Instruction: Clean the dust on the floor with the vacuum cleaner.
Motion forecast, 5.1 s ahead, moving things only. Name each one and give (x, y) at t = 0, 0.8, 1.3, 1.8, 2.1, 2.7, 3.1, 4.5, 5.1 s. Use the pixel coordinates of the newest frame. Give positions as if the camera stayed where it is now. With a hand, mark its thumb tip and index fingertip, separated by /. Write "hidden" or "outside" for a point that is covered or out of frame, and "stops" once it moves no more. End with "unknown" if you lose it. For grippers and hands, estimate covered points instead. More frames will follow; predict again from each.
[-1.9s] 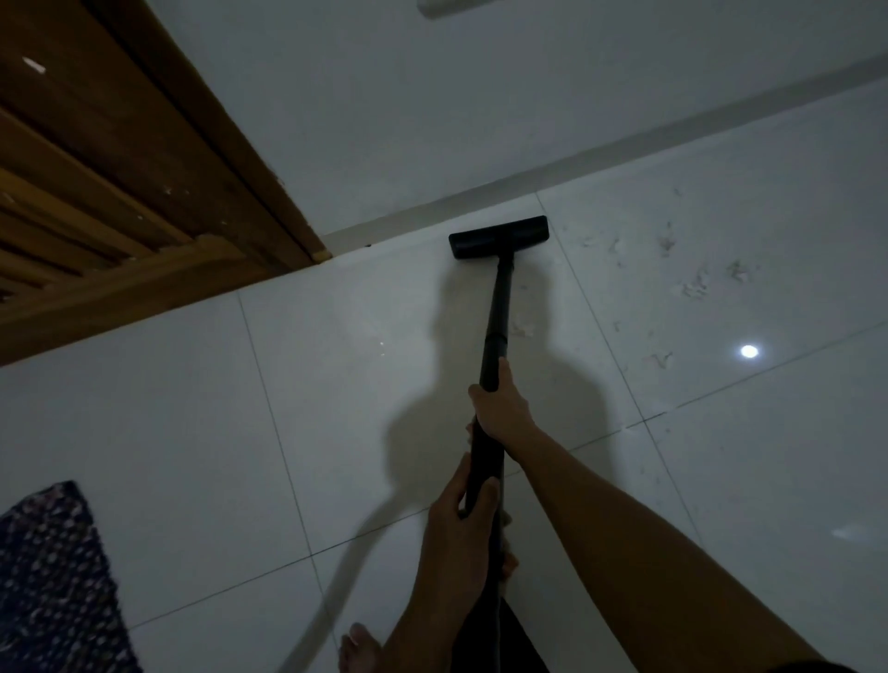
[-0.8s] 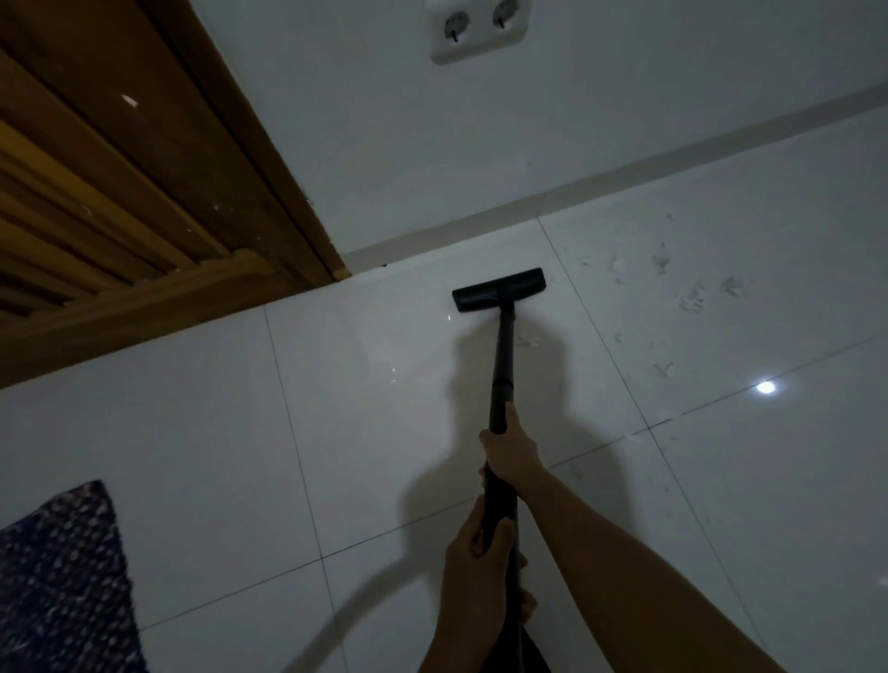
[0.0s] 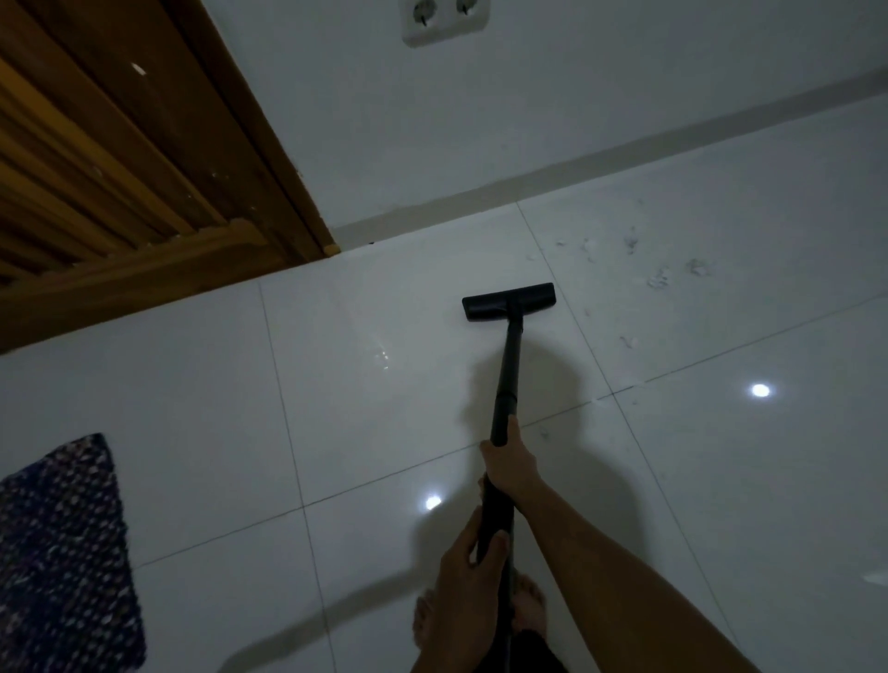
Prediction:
black vacuum hose with wand and floor nozzle: (501, 437) (504, 559) (528, 670) outside outside outside outside outside outside
left hand: (509, 529)/(489, 495) outside/(491, 642) outside outside outside outside outside outside outside
right hand: (484, 444)/(511, 409) (487, 554)/(521, 510) (509, 657)/(543, 604) outside outside outside outside outside outside

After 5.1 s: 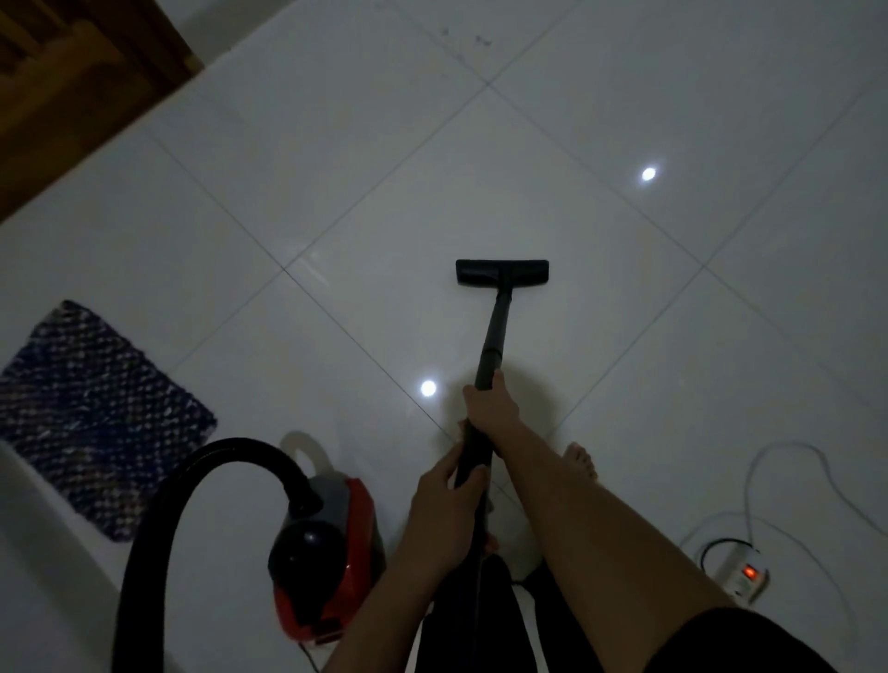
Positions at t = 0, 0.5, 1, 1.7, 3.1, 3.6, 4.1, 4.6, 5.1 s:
black vacuum hose with wand and floor nozzle: (483, 389) (500, 361) (523, 206) (454, 32) outside outside outside outside outside
left hand: (486, 462)/(476, 427) (506, 436)/(491, 403) (542, 249)/(524, 220) (473, 29)/(460, 34) outside outside outside outside outside
right hand: (469, 387)/(498, 363) (481, 370)/(509, 347) (504, 232)/(522, 213) (444, 67)/(457, 53) outside outside outside outside outside

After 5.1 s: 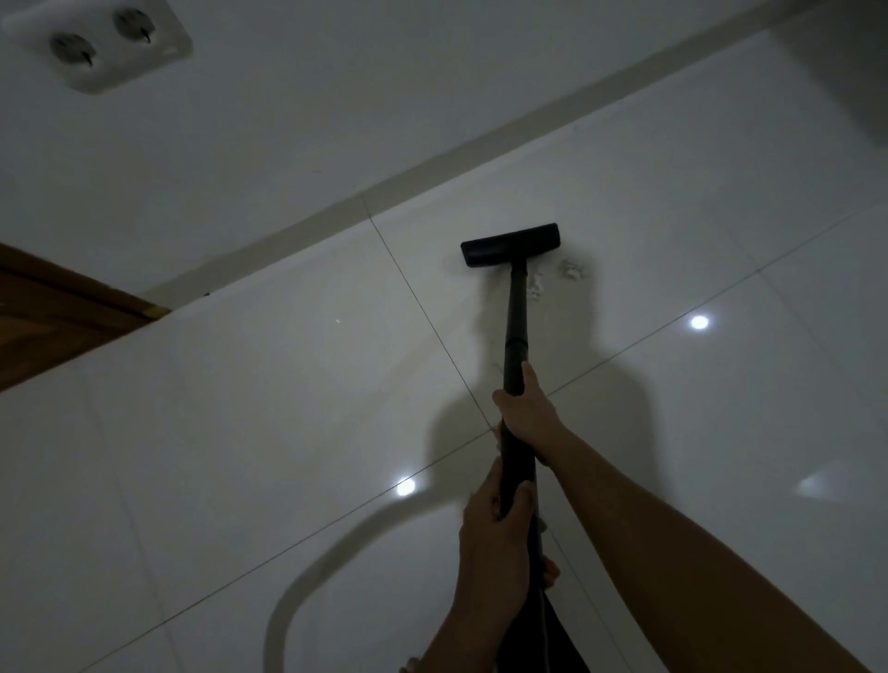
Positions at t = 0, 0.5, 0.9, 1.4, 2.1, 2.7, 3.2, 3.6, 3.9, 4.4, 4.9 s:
black vacuum hose with wand and floor nozzle: (515, 391) (521, 455) (487, 563) (454, 638) (566, 471) (649, 380) (661, 354) (656, 363) (648, 374) (634, 389) (624, 397)
left hand: (526, 479)/(520, 436) (533, 571)/(528, 524) outside/(473, 646) outside (590, 584)/(569, 533) (678, 461)/(645, 426) (690, 424)/(663, 394) (682, 437)/(659, 403) (680, 451)/(652, 414) (662, 472)/(643, 432) (651, 486)/(628, 444)
right hand: (497, 392)/(523, 358) (501, 455)/(532, 416) (468, 543)/(507, 496) (434, 616)/(475, 561) (541, 464)/(564, 431) (620, 381)/(643, 357) (634, 352)/(658, 329) (628, 362)/(650, 338) (621, 374)/(641, 348) (608, 388)/(629, 361) (598, 390)/(619, 363)

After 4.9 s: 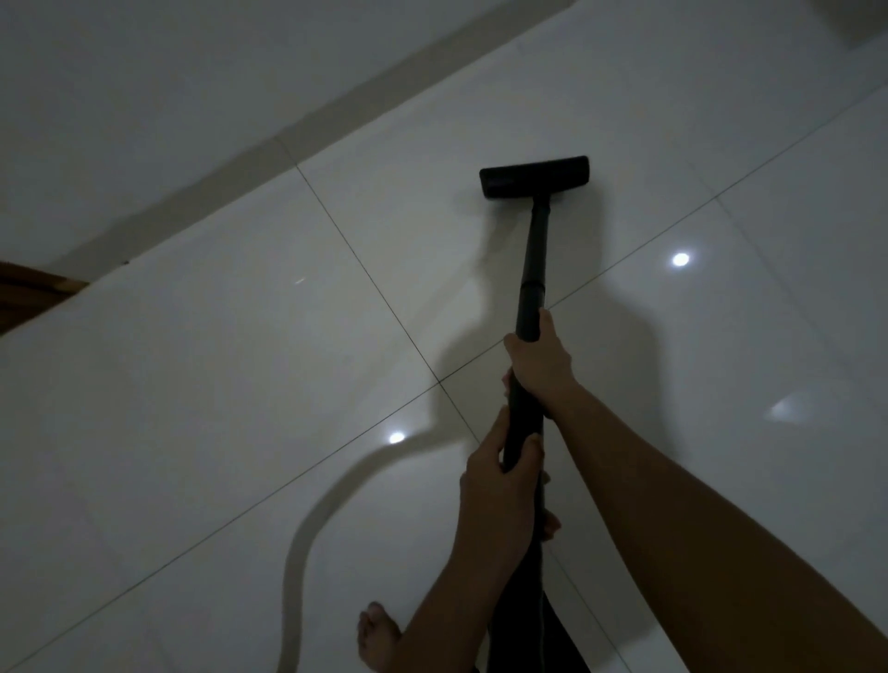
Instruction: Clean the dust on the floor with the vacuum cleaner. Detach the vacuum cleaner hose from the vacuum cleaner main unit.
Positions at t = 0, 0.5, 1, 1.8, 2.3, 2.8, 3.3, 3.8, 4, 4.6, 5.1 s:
black vacuum hose with wand and floor nozzle: (527, 343) (482, 375) (393, 431) (310, 408) (246, 428) (99, 579) outside outside outside outside outside
left hand: (537, 436)/(521, 393) (480, 455)/(480, 424) (377, 501)/(377, 437) (272, 440)/(274, 402) (219, 488)/(140, 510) (30, 614)/outside outside outside outside outside outside
right hand: (508, 337)/(535, 307) (473, 358)/(509, 326) (403, 377)/(446, 353) (331, 417)/(301, 382) (287, 416)/(264, 379) (158, 567)/(138, 529) outside outside outside outside outside

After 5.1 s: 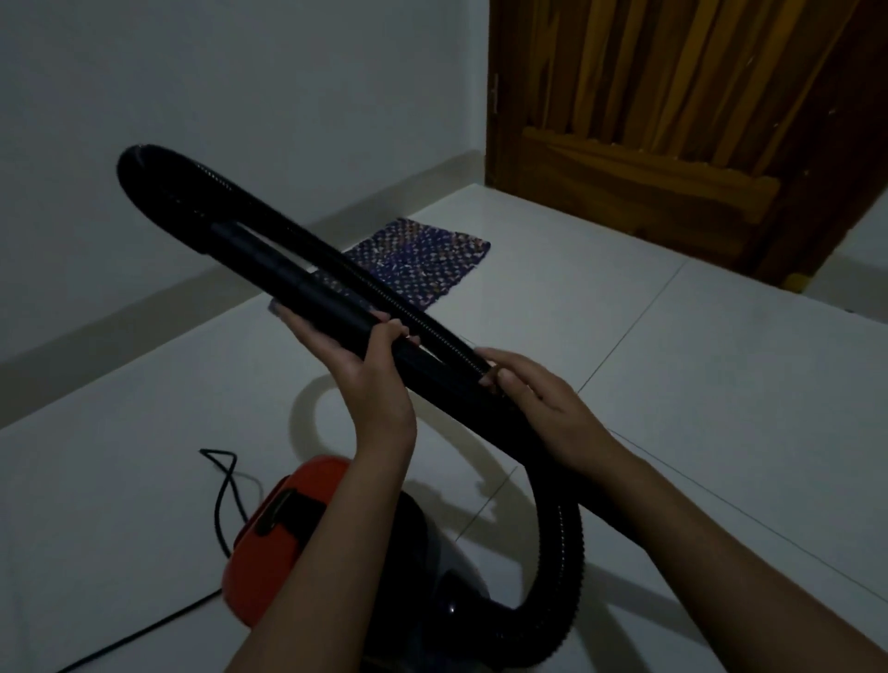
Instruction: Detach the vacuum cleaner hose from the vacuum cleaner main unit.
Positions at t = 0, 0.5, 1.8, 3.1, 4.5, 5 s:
black vacuum hose with wand and floor nozzle: (437, 386) (473, 374) (520, 308) (464, 313) (461, 307) (402, 284)
red and black vacuum main unit: (354, 569) (354, 569) (354, 569) (354, 569) (409, 551) (371, 561)
left hand: (397, 320)/(281, 286) (462, 300)/(323, 257) (513, 267)/(382, 239) (292, 509)/(287, 501) (433, 513)/(424, 464) (380, 532)/(398, 478)
right hand: (498, 370)/(473, 345) (537, 353)/(534, 322) (512, 347)/(532, 244) (463, 345)/(478, 275) (456, 359)/(465, 272) (394, 326)/(406, 225)

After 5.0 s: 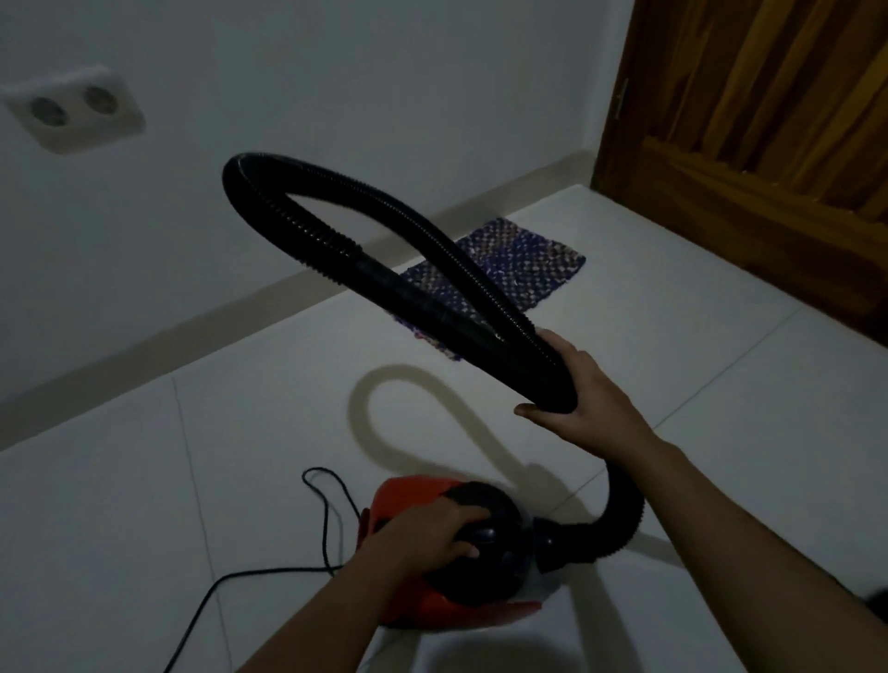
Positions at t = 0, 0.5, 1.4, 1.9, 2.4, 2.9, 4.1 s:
black vacuum hose with wand and floor nozzle: (524, 372) outside outside outside (487, 62) (484, 66) (487, 90)
red and black vacuum main unit: (455, 552) (281, 334) (444, 75) (458, 158) (451, 216) (442, 218) (441, 226)
left hand: (478, 548)/(491, 505) (329, 257)/(349, 237) (458, 51)/(456, 50) (461, 145)/(452, 140) (440, 194)/(433, 188) (433, 192)/(428, 185) (436, 202)/(430, 191)
right hand: (514, 406)/(535, 322) outside outside outside (471, 73)/(486, 38) (469, 73)/(480, 46) (479, 100)/(491, 72)

